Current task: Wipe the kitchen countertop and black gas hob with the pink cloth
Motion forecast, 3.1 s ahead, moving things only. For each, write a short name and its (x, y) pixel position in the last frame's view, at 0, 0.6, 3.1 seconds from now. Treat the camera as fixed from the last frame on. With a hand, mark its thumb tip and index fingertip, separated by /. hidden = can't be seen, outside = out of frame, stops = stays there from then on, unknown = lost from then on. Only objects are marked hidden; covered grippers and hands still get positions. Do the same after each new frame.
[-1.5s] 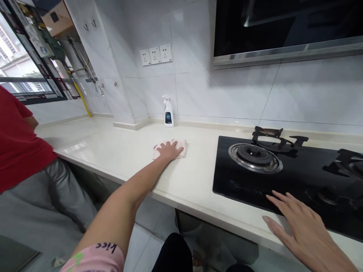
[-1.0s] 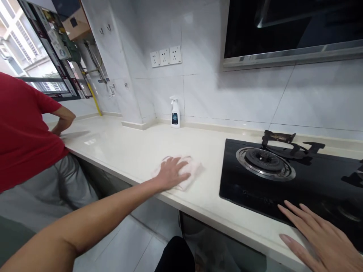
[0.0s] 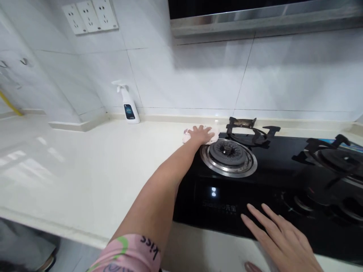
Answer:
pink cloth: (201, 135) (194, 162) hidden
left hand: (213, 134)/(210, 130) (205, 164)/(200, 153) (205, 203)/(205, 184)

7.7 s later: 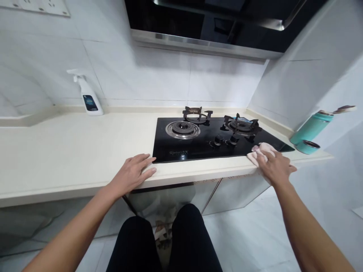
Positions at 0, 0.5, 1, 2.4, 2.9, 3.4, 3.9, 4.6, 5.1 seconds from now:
pink cloth: (198, 165) (206, 169) (237, 166) (174, 181) (164, 160) (165, 173) (178, 177) (110, 190) (126, 191)
left hand: (155, 170)/(156, 159) (154, 165)/(155, 160) (154, 166)/(155, 160) (169, 188)/(174, 169) (156, 162)/(159, 158) (198, 179)/(190, 159) (196, 185)/(194, 165) (135, 195)/(130, 180) (144, 194)/(132, 175)

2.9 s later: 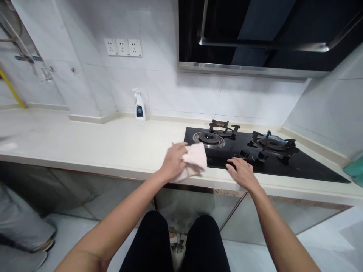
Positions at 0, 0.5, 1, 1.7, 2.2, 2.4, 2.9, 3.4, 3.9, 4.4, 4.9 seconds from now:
pink cloth: (191, 160) (190, 173) (201, 180) (147, 176) (157, 180) (126, 176) (104, 167) (158, 154) (163, 166) (187, 149) (222, 154)
left hand: (185, 161)/(187, 158) (220, 185)/(214, 165) (217, 191)/(218, 171) (164, 185)/(162, 172) (170, 187)/(164, 168) (134, 181)/(128, 166) (109, 158)/(108, 155) (169, 149)/(165, 145) (170, 157)/(171, 153) (201, 150)/(199, 143) (240, 159)/(233, 147)
right hand: (227, 166)/(226, 162) (232, 161)/(228, 163) (232, 164)/(229, 166) (227, 168)/(229, 166) (230, 171)/(231, 167) (229, 171)/(230, 168) (227, 171)/(228, 167) (227, 172)/(229, 167) (225, 173)/(227, 167) (227, 168)/(228, 164) (247, 162)/(245, 164)

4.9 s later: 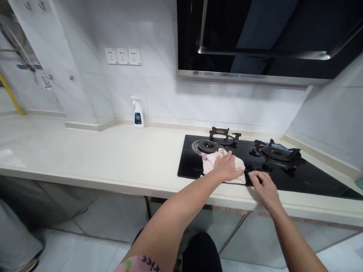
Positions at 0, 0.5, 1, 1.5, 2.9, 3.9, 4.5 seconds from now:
pink cloth: (223, 165) (233, 186) (179, 171) (167, 185) (117, 178) (182, 139) (189, 155)
left hand: (243, 171)/(235, 157) (262, 207)/(257, 190) (190, 177)/(185, 162) (181, 188)/(176, 174) (124, 173)/(124, 166) (187, 136)/(186, 136) (198, 154)/(194, 148)
right hand: (251, 175)/(249, 176) (269, 173)/(257, 172) (250, 174)/(247, 177) (248, 174)/(246, 173) (247, 180)/(248, 181) (237, 186)/(238, 179) (239, 180)/(240, 175)

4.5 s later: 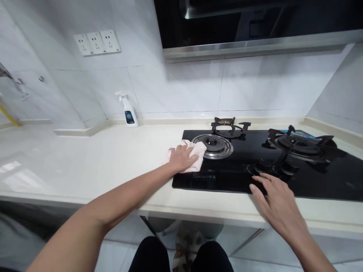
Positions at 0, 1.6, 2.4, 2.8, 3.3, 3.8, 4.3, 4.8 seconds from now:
pink cloth: (188, 156) (336, 195) (213, 199) (337, 205) (279, 200) (209, 202) (318, 209) (181, 203)
left hand: (198, 155)/(193, 147) (167, 192)/(168, 177) (169, 206)/(171, 179) (171, 207)/(171, 177) (173, 208)/(173, 178) (172, 208)/(172, 179) (175, 215)/(175, 181) (159, 210)/(165, 192)
right hand: (252, 188)/(253, 179) (321, 188)/(328, 186) (213, 220)/(209, 211) (326, 223)/(329, 201) (270, 223)/(268, 197) (208, 216)/(202, 201) (305, 205)/(305, 195) (167, 218)/(168, 200)

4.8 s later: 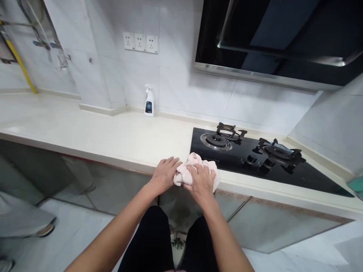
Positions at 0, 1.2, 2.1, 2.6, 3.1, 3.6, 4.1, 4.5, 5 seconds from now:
pink cloth: (194, 171) (173, 175) (168, 176) (110, 169) (139, 181) (147, 184) (172, 189) (191, 193) (201, 191)
left hand: (176, 174)/(182, 164) (182, 185)/(182, 165) (178, 179)/(171, 166) (113, 162)/(103, 158) (145, 175)/(139, 170) (151, 178)/(145, 170) unknown
right hand: (182, 180)/(185, 167) (233, 184)/(231, 176) unknown

